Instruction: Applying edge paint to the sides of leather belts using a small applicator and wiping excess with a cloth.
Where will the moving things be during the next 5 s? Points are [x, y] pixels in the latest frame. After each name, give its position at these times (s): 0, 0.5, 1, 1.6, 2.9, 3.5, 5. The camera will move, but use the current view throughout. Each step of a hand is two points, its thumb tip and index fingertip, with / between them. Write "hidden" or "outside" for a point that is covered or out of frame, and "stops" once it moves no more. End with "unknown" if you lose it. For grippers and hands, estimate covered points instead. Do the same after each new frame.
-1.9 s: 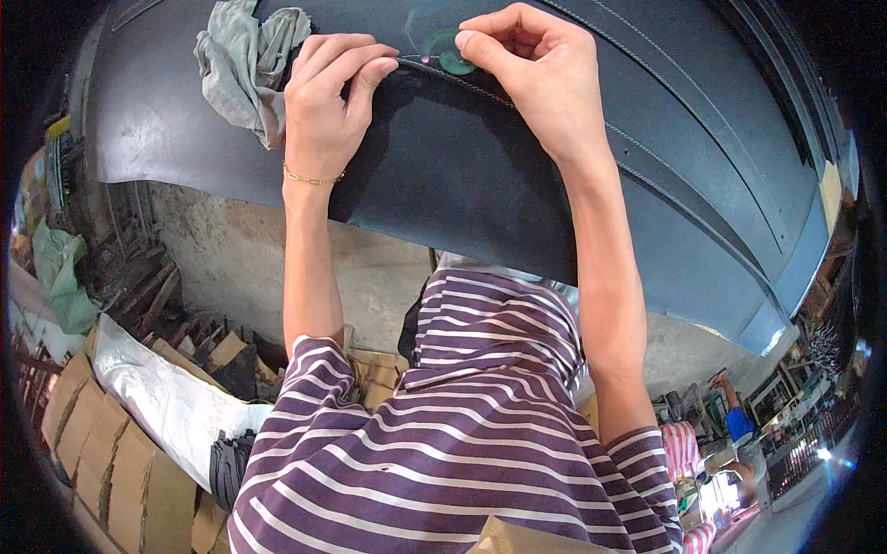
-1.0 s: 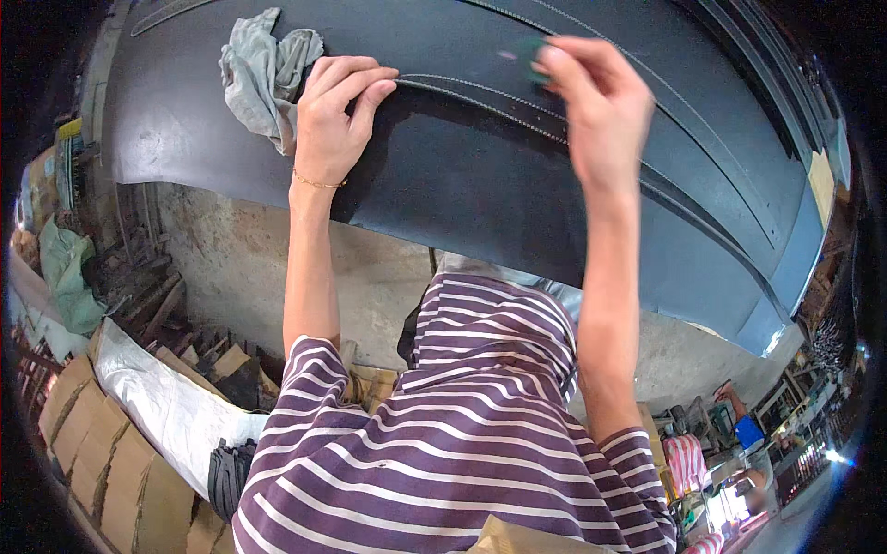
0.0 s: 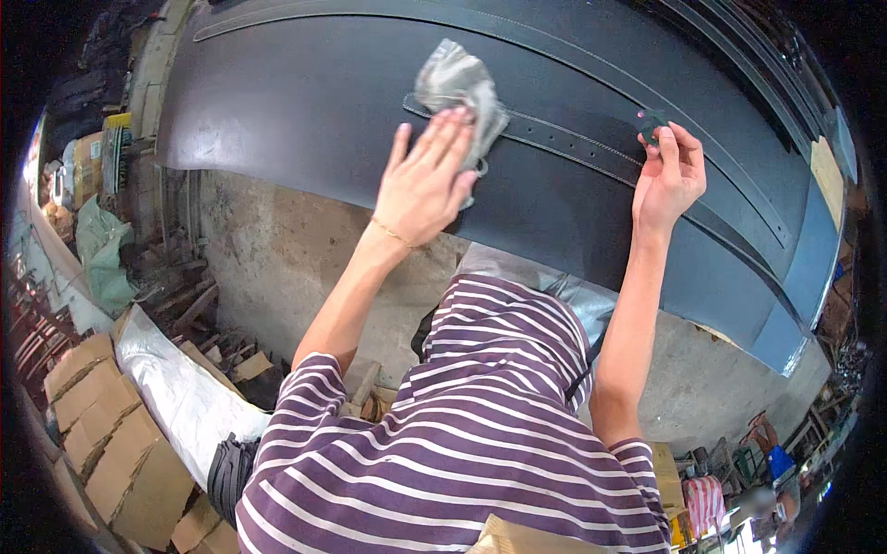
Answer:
grey wiping cloth: [462, 97] [402, 91] [324, 107] [315, 120] stops
green incense coil: [650, 125] [642, 125] [637, 125] [632, 123] [458, 97] [457, 97] [568, 99]
black stitched leather belt: [697, 213] [697, 213] [697, 213] [697, 213] [638, 187] [637, 188] [662, 192]
left hand: [464, 172]/[465, 122] [428, 145]/[423, 103] [359, 120]/[336, 102] [425, 144]/[432, 117] [427, 106]/[421, 101] [425, 105]/[421, 100] [323, 125]/[311, 98]
right hand: [665, 129]/[668, 122] [655, 126]/[659, 122] [651, 125]/[654, 120] [644, 122]/[647, 117] [464, 83]/[466, 84] [462, 84]/[465, 87] [579, 93]/[583, 88]

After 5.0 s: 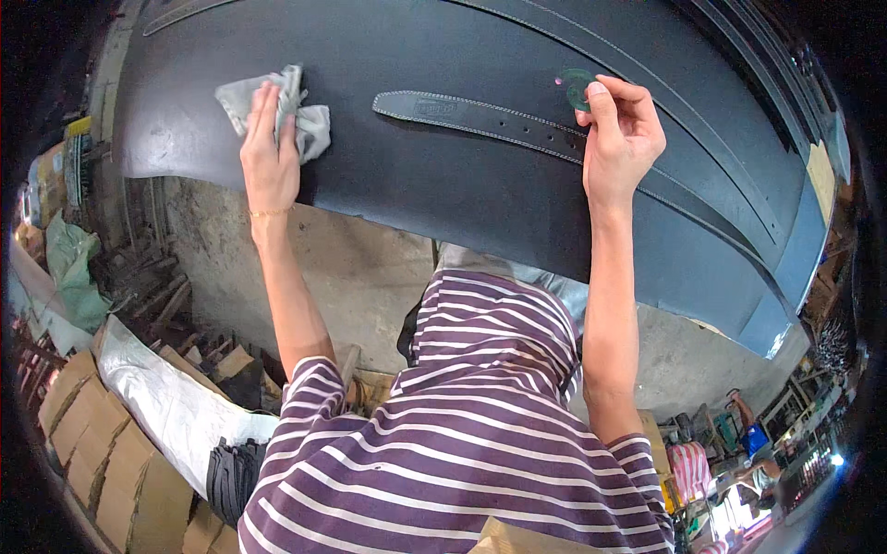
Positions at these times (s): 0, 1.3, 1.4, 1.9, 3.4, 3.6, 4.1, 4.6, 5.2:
grey wiping cloth: [277, 114] [273, 143] [273, 143] [273, 143] [273, 143] [273, 143] [273, 143] [273, 143] [294, 138]
green incense coil: [577, 87] [584, 91] [583, 94] [581, 86] [449, 89] [449, 89] [448, 87] [468, 68] [569, 94]
black stitched leather belt: [665, 188] [665, 188] [665, 188] [667, 185] [643, 191] [644, 191] [646, 188] [652, 189] [669, 172]
left hand: [288, 112]/[273, 83] [411, 147]/[424, 116] [411, 149]/[424, 117] [410, 134]/[415, 107] [410, 99]/[402, 94] [410, 98]/[402, 93] [409, 97]/[399, 93] [409, 97]/[402, 92] [304, 137]/[293, 112]
right hand: [589, 82]/[594, 77] [600, 85]/[600, 84] [600, 86]/[600, 86] [598, 80]/[597, 80] [450, 71]/[456, 73] [451, 72]/[456, 74] [451, 69]/[456, 71] [481, 57]/[482, 58] [587, 85]/[587, 84]

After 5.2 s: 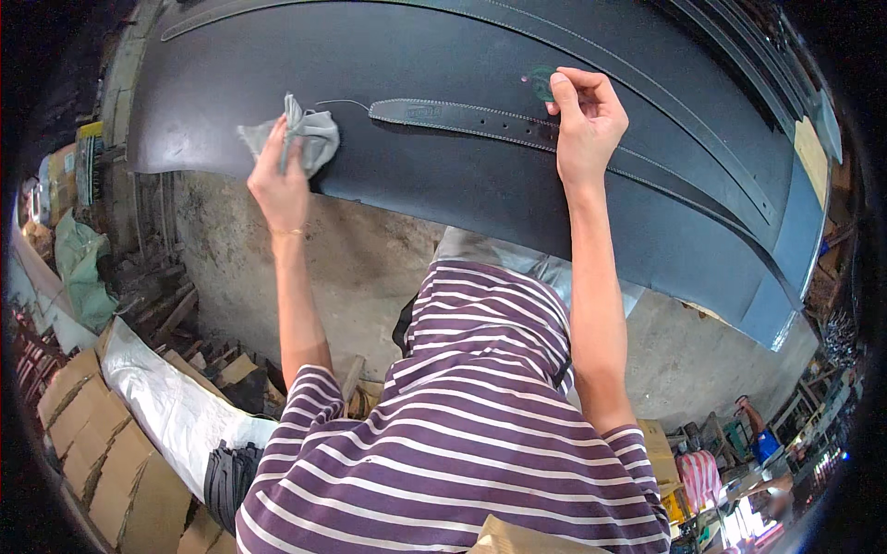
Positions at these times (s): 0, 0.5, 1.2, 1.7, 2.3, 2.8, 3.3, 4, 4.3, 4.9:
grey wiping cloth: [295, 137] [369, 123] [369, 118] [447, 68] [342, 32] [275, 20] [709, 100] [559, 118] [541, 126] [744, 268]
green incense coil: [541, 83] [543, 86] [534, 73] [599, 64] [704, 246] [724, 337] [705, 320] [714, 331] [702, 301] [653, 368]
left hand: [304, 136]/[294, 113] [399, 112]/[380, 107] [412, 113]/[370, 102] [492, 127]/[502, 95] [472, 77]/[473, 64] [316, 20]/[291, 5] [632, 158]/[630, 158] [556, 173]/[585, 156] [547, 188]/[571, 166] [716, 310]/[734, 310]
right hand: [556, 73]/[556, 72] [558, 74]/[558, 75] [546, 64]/[544, 59] [609, 79]/[606, 69] outside [722, 343]/[720, 343] [703, 329]/[706, 324] [709, 336]/[719, 340] [689, 313]/[697, 312] [655, 363]/[659, 366]

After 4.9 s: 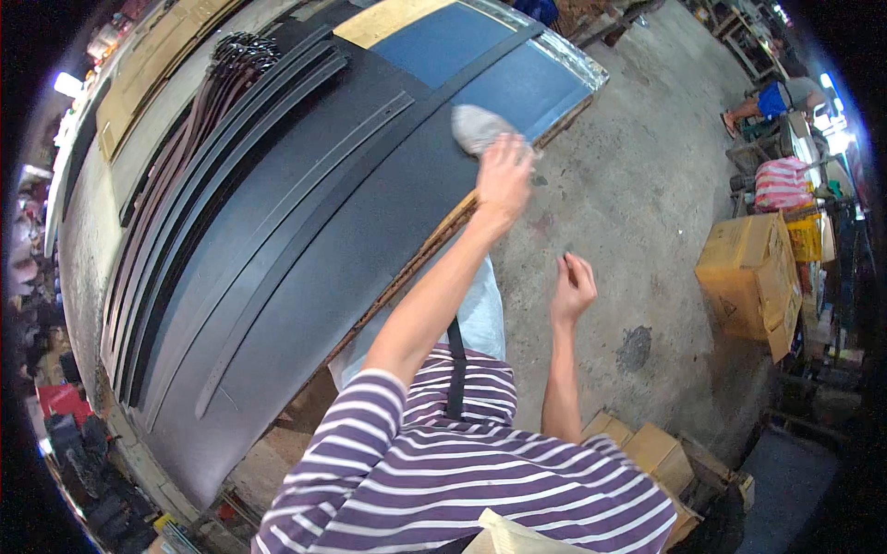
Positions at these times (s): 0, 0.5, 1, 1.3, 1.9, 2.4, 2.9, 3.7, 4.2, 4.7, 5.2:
grey wiping cloth: [484, 132] [368, 137] [257, 181] stops
green incense coil: [567, 262] [599, 229] [433, 186] [441, 177] [453, 161] [434, 179] [426, 186] [461, 178] [499, 116] [502, 128] [500, 130]
black stitched leather belt: [326, 208] [326, 208] [326, 208] [326, 208] [326, 208] [326, 208] [337, 216] [299, 273] stops
left hand: [523, 173]/[528, 150] [380, 150]/[367, 133] [294, 302]/[274, 286] [295, 293]/[279, 274] [247, 332]/[222, 336] [214, 393]/[193, 409] [285, 277]/[269, 257] [209, 377]/[189, 367] [333, 241]/[317, 221] [348, 249]/[328, 230] [345, 248]/[326, 227]
right hand: [562, 259]/[567, 255] [604, 231]/[608, 223] [442, 185]/[440, 174] [446, 179]/[447, 169] [457, 164]/[458, 154] [438, 181]/[439, 170] [431, 186]/[431, 177] [465, 180]/[464, 169] [503, 120]/[507, 113] [507, 127]/[508, 121] [505, 128]/[508, 123]

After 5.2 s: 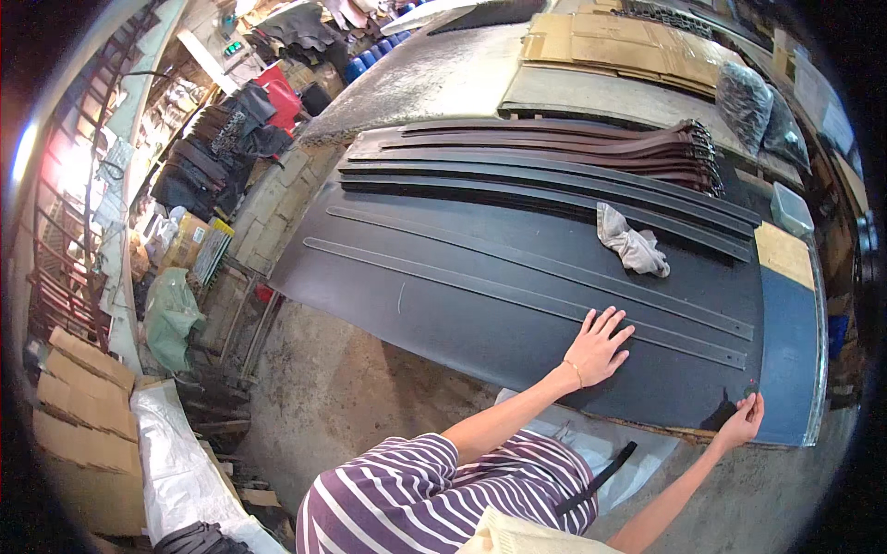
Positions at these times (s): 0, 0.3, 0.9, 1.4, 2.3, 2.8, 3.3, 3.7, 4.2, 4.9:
green incense coil: [750, 392] [750, 394] [744, 409] [716, 428] [713, 433] [706, 429] [703, 445] [709, 438] [716, 447] [689, 400]
black stitched leather belt: [524, 295] [545, 320] [540, 327] [551, 330] [545, 329] [552, 329] [558, 332] [560, 332] [564, 332] [541, 331]
left hand: [624, 353]/[630, 326] [590, 350]/[599, 345] [631, 374]/[636, 362] [647, 372]/[651, 364] [646, 370]/[649, 362] [661, 381]/[663, 353] [666, 377]/[667, 373] [648, 377]/[651, 375] [668, 380]/[669, 375] [626, 381]/[629, 378]
right hand: [753, 395]/[757, 393] [752, 399]/[759, 395] [743, 417]/[746, 414] [717, 436]/[714, 451] [709, 438]/[716, 435] [697, 436]/[703, 433] [698, 447]/[704, 446] [708, 443]/[715, 439] [715, 454]/[721, 450] [696, 404]/[700, 398]

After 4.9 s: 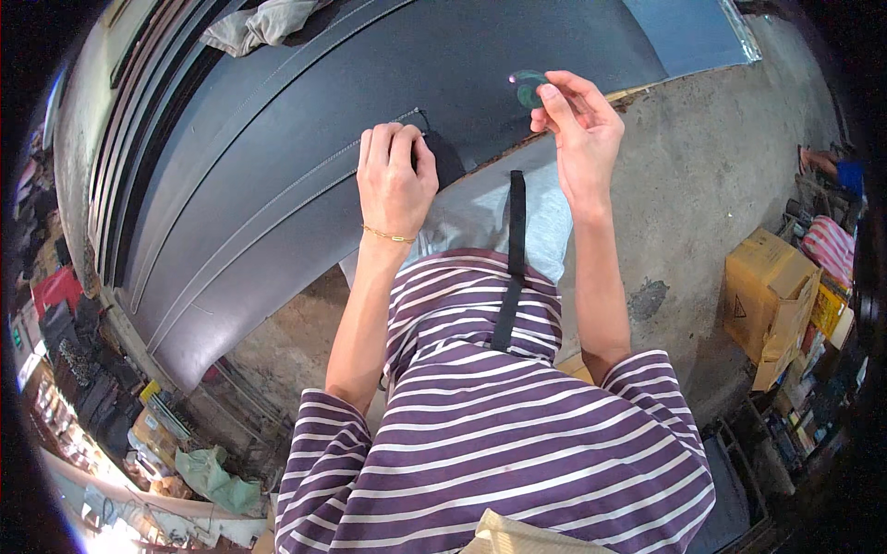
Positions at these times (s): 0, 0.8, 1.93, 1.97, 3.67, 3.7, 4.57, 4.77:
green incense coil: [528, 89] [611, 61] [442, 125] [441, 126] [434, 132] [434, 132] [437, 123] [440, 117]
black stitched leather belt: [249, 235] [267, 211] stops
left hand: [419, 139]/[416, 133] [415, 143]/[413, 137] [414, 151]/[413, 141] [414, 151]/[413, 141] [410, 152]/[408, 143] [410, 152]/[408, 143] [405, 154]/[400, 145] [414, 151]/[407, 141]
right hand: [545, 87]/[545, 75] [633, 69]/[633, 52] [453, 116]/[457, 109] [452, 118]/[455, 111] [452, 136]/[451, 126] [452, 136]/[451, 126] [455, 126]/[455, 114] [459, 119]/[461, 113]

